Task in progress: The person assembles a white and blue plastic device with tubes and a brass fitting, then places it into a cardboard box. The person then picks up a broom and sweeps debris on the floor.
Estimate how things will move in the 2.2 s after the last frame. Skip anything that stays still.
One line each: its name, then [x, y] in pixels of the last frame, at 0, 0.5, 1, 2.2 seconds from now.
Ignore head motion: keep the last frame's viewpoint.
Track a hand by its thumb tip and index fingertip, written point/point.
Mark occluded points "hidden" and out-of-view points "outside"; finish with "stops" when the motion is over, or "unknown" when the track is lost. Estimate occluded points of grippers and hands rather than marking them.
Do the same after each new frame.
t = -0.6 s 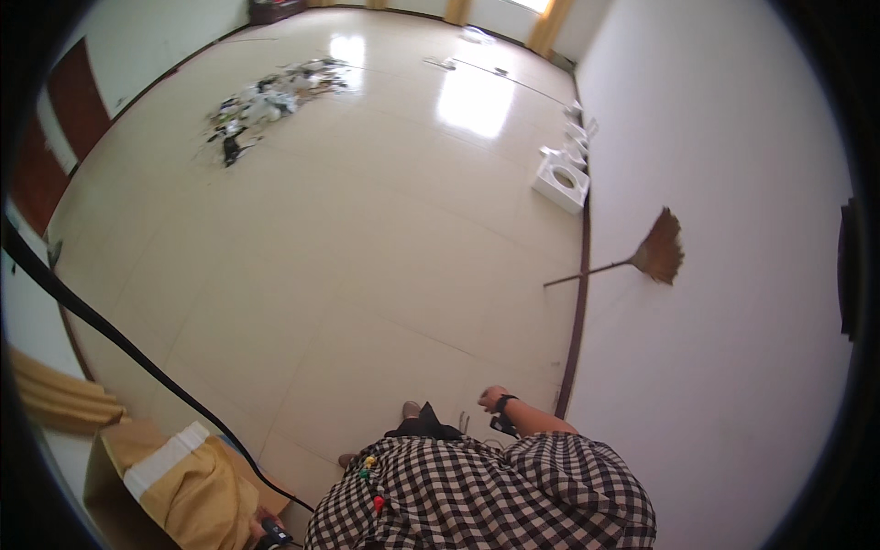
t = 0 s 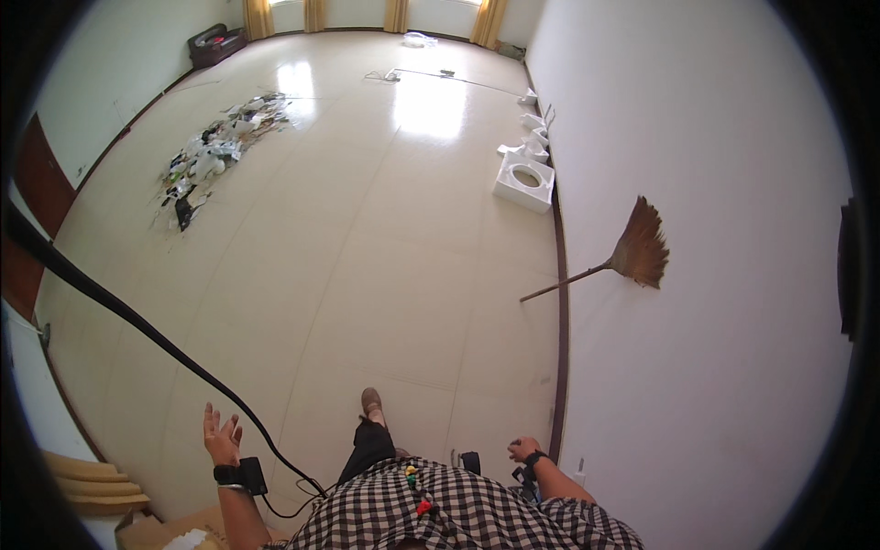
brown straw broom: [626, 254] [626, 254] [626, 254] [565, 182]
left hand: [223, 417]/[209, 403] [269, 249]/[265, 239] [361, 182]/[359, 170] [394, 184]/[386, 184]
right hand: [506, 448]/[507, 448] [501, 416]/[505, 416] [557, 329]/[556, 331] [575, 190]/[582, 191]

